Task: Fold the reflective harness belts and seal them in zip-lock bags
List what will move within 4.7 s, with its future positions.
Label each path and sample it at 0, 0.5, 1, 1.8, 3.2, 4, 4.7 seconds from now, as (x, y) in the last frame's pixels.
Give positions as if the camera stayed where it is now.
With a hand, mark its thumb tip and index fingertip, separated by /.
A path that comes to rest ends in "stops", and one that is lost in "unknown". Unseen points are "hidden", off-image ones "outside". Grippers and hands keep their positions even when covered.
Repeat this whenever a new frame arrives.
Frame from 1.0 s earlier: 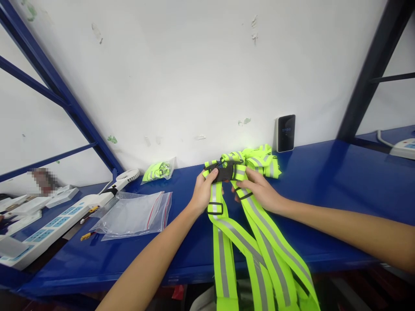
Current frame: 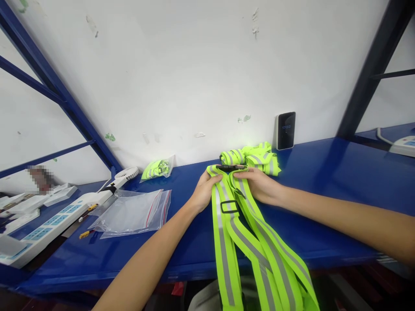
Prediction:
neon yellow reflective harness belt: (245, 225) (246, 226) (245, 228) (244, 228) (242, 225) (241, 224) (236, 223)
left hand: (223, 175)/(221, 167) (226, 177)/(221, 167) (230, 178)/(222, 165) (229, 182)/(221, 167) (227, 182)/(224, 174) (229, 183)/(229, 179) (223, 179)/(223, 174)

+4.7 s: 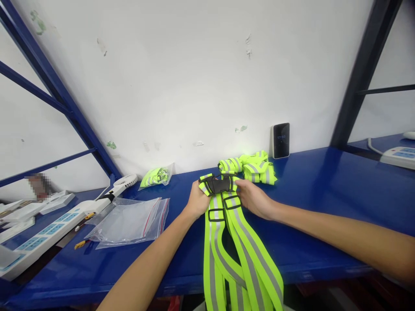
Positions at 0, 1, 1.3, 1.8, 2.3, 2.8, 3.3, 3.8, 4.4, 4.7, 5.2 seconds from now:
left hand: (221, 189)/(221, 183) (215, 182)/(220, 184) (220, 185)/(222, 182) (216, 191)/(221, 182) (217, 181)/(210, 176) (221, 181)/(218, 176) (221, 182)/(219, 177) (219, 183)/(212, 175) (222, 183)/(217, 176) (220, 184)/(217, 180) (223, 188)/(216, 173)
right hand: (232, 182)/(221, 182) (228, 186)/(223, 180) (230, 183)/(225, 178) (230, 183)/(226, 178) (230, 182)/(228, 181) (232, 179)/(239, 178) (233, 179)/(235, 183) (230, 187)/(233, 173) (226, 188)/(228, 183) (235, 172)/(225, 181) (231, 180)/(229, 170)

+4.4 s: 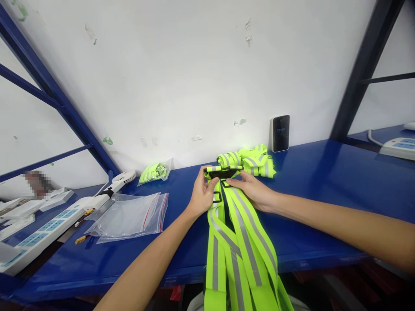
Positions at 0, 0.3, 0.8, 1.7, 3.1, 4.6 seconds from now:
neon yellow reflective harness belt: (236, 223) (234, 225) (236, 225) (238, 222) (231, 220) (236, 210)
right hand: (225, 181)/(227, 176) (233, 165)/(224, 175) (230, 174)/(228, 163) (230, 175)/(230, 161) (235, 177)/(225, 169) (227, 180)/(229, 187)

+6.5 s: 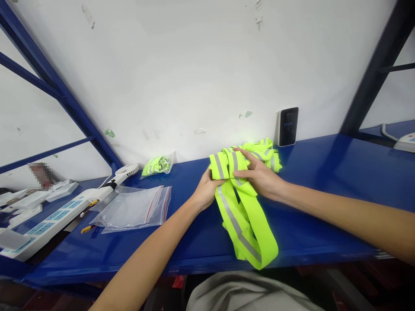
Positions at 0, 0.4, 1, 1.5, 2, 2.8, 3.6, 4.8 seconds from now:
neon yellow reflective harness belt: (236, 190) (235, 188) (233, 190) (236, 188) (234, 187) (231, 182) (234, 187) (225, 179)
left hand: (231, 179)/(224, 164) (231, 179)/(223, 163) (231, 185)/(230, 180) (238, 183)/(232, 171) (239, 182)/(235, 179) (239, 182)/(233, 170) (236, 184)/(227, 163) (228, 179)/(223, 167)
right hand: (234, 173)/(233, 149) (233, 173)/(234, 150) (234, 176)/(233, 155) (236, 172)/(234, 151) (236, 170)/(236, 150) (235, 171)/(234, 149) (239, 182)/(236, 176) (234, 179)/(227, 164)

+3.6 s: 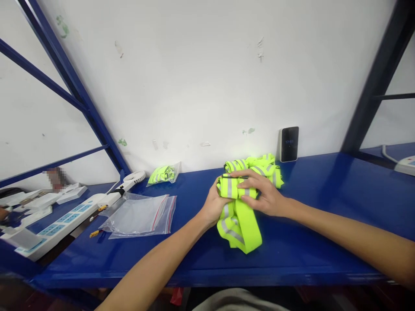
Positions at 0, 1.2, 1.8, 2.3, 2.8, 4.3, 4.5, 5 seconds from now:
neon yellow reflective harness belt: (238, 200) (230, 192) (232, 198) (234, 194) (237, 192) (236, 189) (236, 186) (234, 189)
left hand: (240, 197)/(232, 177) (232, 192)/(228, 180) (229, 199)/(230, 176) (230, 192)/(227, 178) (231, 191)/(229, 178) (235, 198)/(226, 171) (232, 192)/(219, 167) (226, 193)/(224, 172)
right hand: (242, 196)/(239, 190) (237, 192)/(232, 177) (238, 196)/(231, 185) (237, 191)/(234, 177) (237, 191)/(235, 176) (239, 191)/(232, 177) (240, 189)/(233, 176) (247, 196)/(231, 185)

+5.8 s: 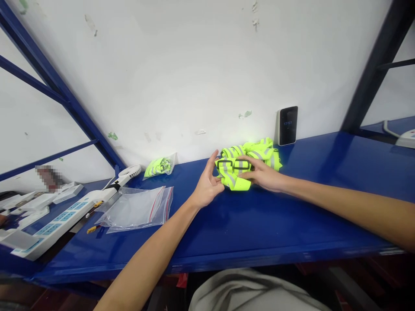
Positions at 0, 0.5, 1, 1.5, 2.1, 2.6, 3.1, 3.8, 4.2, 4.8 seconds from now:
neon yellow reflective harness belt: (234, 174) (233, 178) (232, 177) (231, 180) (231, 180) (233, 183) (233, 184) (238, 185) (235, 181) (234, 185)
clear zip-lock bag: (136, 207) (136, 207) (136, 207) (136, 207) (136, 207) (136, 207) (136, 207) (136, 207) (136, 207) (173, 190)
left hand: (230, 185)/(216, 150) (235, 185)/(235, 174) (229, 176)/(229, 174) (231, 176)/(227, 173) (232, 177)/(225, 171) (232, 177)/(230, 176) (234, 181)/(230, 178) (227, 173)/(229, 171) (165, 175)/(172, 170) unknown
right hand: (236, 175)/(232, 159) (236, 182)/(230, 164) (238, 181)/(229, 165) (234, 169)/(227, 168) (234, 165)/(226, 168) (236, 165)/(230, 172) (232, 175)/(232, 176) (230, 175)/(225, 170) (234, 168)/(229, 172) (231, 172)/(227, 177)

